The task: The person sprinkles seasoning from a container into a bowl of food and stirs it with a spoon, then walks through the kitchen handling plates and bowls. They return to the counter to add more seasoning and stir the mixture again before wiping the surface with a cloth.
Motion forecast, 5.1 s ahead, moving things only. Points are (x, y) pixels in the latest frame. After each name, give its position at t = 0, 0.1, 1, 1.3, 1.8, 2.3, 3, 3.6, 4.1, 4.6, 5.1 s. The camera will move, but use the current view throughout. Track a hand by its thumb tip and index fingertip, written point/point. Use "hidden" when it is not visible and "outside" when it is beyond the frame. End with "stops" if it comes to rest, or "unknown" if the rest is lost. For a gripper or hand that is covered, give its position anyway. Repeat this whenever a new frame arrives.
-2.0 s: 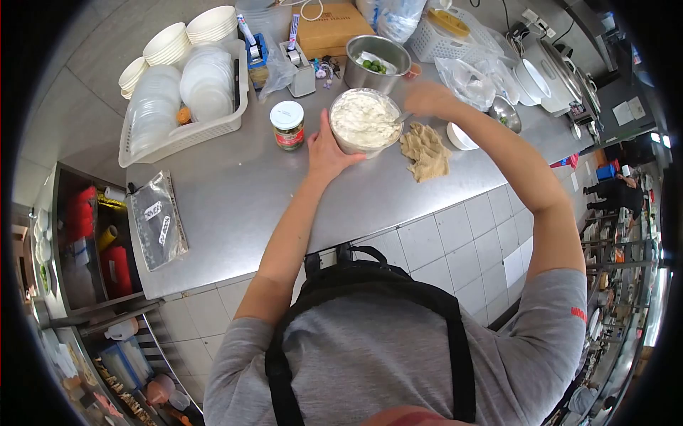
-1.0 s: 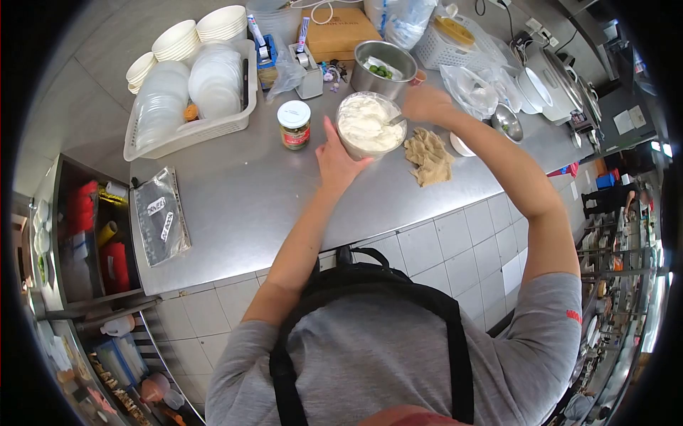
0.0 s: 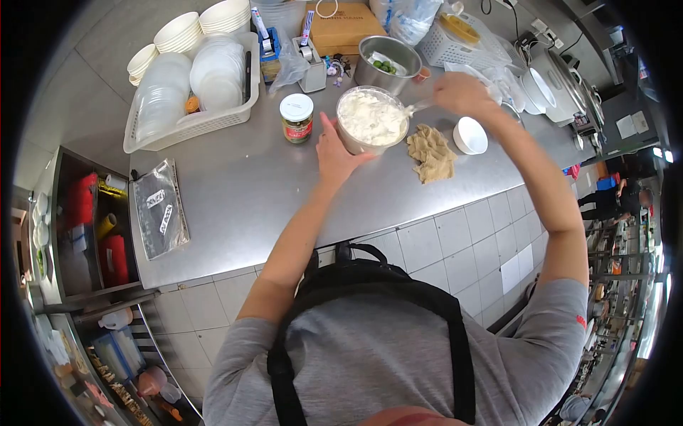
metal spoon: (411, 109) (413, 97) (392, 89) (400, 113) (389, 86) (405, 113) (395, 114) (399, 97) (402, 125) (412, 106) (381, 114)
left hand: (372, 158)/(320, 114) (366, 158)/(317, 108) (365, 151)/(315, 102) (373, 149)/(319, 102) (364, 151)/(317, 96) (376, 149)/(320, 111) (367, 150)/(318, 100) stops
right hand: (438, 93)/(440, 93) (447, 87)/(446, 86) (423, 86)/(418, 80) (418, 113)/(420, 111) (423, 82)/(416, 79) (423, 106)/(423, 108) (412, 110)/(415, 111) (443, 94)/(437, 86) (414, 120)/(418, 125) (448, 105)/(456, 112) (402, 115)/(398, 112)

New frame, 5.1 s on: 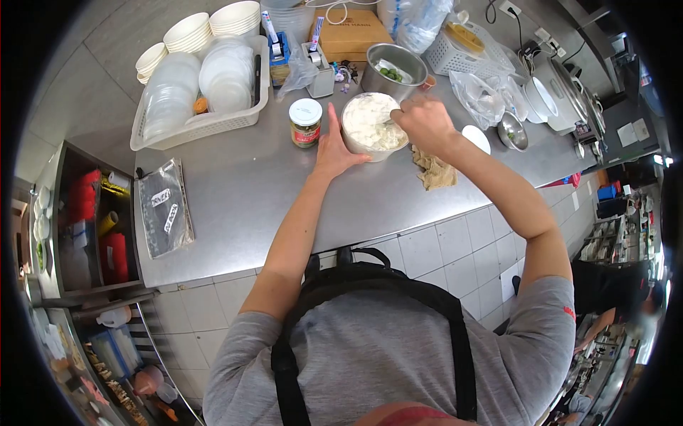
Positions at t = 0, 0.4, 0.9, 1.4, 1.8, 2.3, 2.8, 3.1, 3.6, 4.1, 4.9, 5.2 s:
metal spoon: (388, 121) (397, 105) (404, 105) (414, 112) (403, 107) (411, 127) (417, 108) (404, 135) (416, 138) (416, 125) (387, 118) (381, 106)
right hand: (409, 122)/(405, 119) (427, 115)/(418, 110) (435, 113)/(428, 109) (446, 106)/(443, 107) (430, 109)/(421, 103) (421, 117)/(426, 121) (450, 97)/(451, 100) (421, 138)/(423, 136) (429, 137)/(433, 144) (452, 126)/(452, 132) (412, 118)/(409, 111) (448, 141)/(446, 127)

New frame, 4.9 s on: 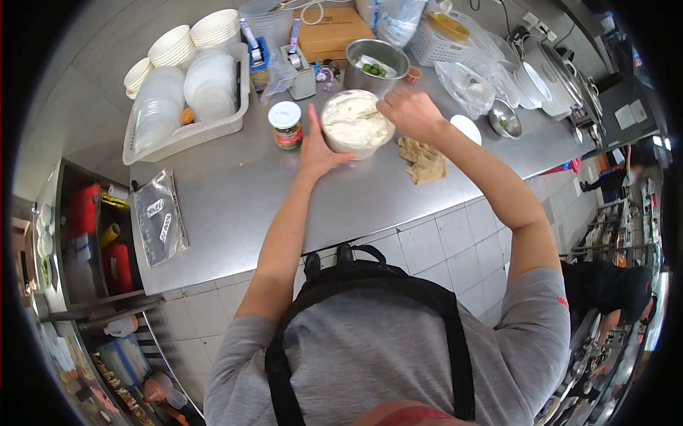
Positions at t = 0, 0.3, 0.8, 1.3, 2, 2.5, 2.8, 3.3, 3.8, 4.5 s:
clear plastic tub of white creamy mixture: (356, 124) (344, 121) (343, 114) stops
metal spoon: (369, 114) (363, 101) stops
glass jar with white lid and red label: (285, 126) (285, 126) (285, 126) (263, 135) (219, 170) (265, 149) stops
crumpled tan cloth: (423, 161) (423, 161) (369, 197) (346, 183) (278, 228) (426, 191) (481, 179) (476, 144) (423, 149) (523, 162)
small white bowl: (465, 130) (465, 130) (465, 130) (465, 130) (465, 130) (465, 130) (465, 130) (458, 160) (409, 164) (475, 133)
left hand: (351, 155)/(306, 105) (343, 154)/(295, 107) (308, 176)/(267, 151) (281, 151)/(227, 118) (235, 186)/(187, 146) (284, 152)/(242, 116) (450, 144)/(443, 126) (437, 161)/(437, 153) (384, 171)/(383, 156) (457, 134)/(452, 125)
right hand: (391, 111)/(388, 105) (432, 132)/(430, 118) (379, 212)/(365, 192) (346, 191)/(352, 171) (292, 251)/(278, 249) (426, 209)/(421, 194) (484, 184)/(481, 174) (472, 149)/(478, 136) (431, 162)/(425, 148) (524, 172)/(527, 162)

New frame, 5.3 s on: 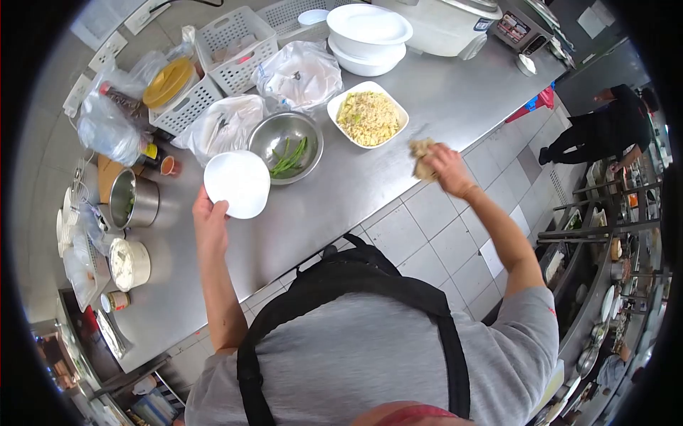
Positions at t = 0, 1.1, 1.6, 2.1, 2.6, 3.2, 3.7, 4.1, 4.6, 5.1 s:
crumpled tan cloth: (424, 159) hidden hidden hidden hidden hidden hidden hidden (393, 110) (393, 110)
small white bowl: (237, 184) (221, 368) outside outside outside outside outside stops
beige folded cloth: hidden hidden (123, 421) (123, 421) (123, 421) (122, 423) (114, 407) stops
left hand: (224, 202)/(221, 175) (237, 384)/(219, 378) outside outside outside outside outside outside (110, 417)/(103, 414) (107, 400)/(109, 399)
right hand: (436, 171)/(424, 160) (247, 201)/(230, 182) (143, 371)/(131, 366) (123, 409)/(117, 409) (130, 412)/(124, 410) (121, 421)/(117, 421) (116, 409)/(115, 409) (119, 415)/(112, 413) (155, 412)/(154, 407) (201, 404)/(212, 401)

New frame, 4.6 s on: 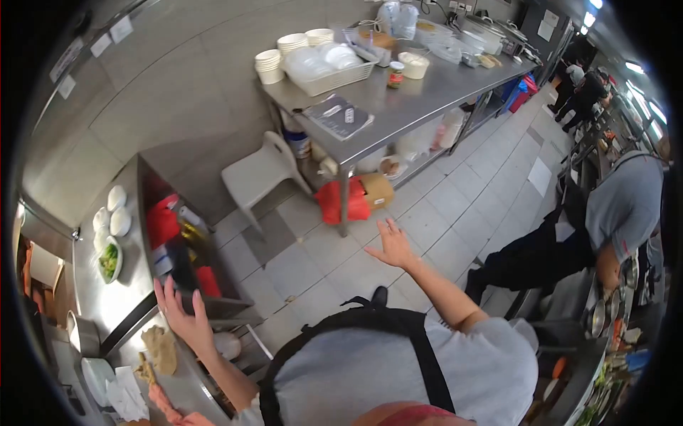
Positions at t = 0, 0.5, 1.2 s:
left hand: (193, 293)/(168, 278) (376, 104)/(366, 117) (491, 93)/(489, 94)
right hand: (367, 250)/(382, 221) (463, 176)/(472, 168) (489, 203)/(490, 213)

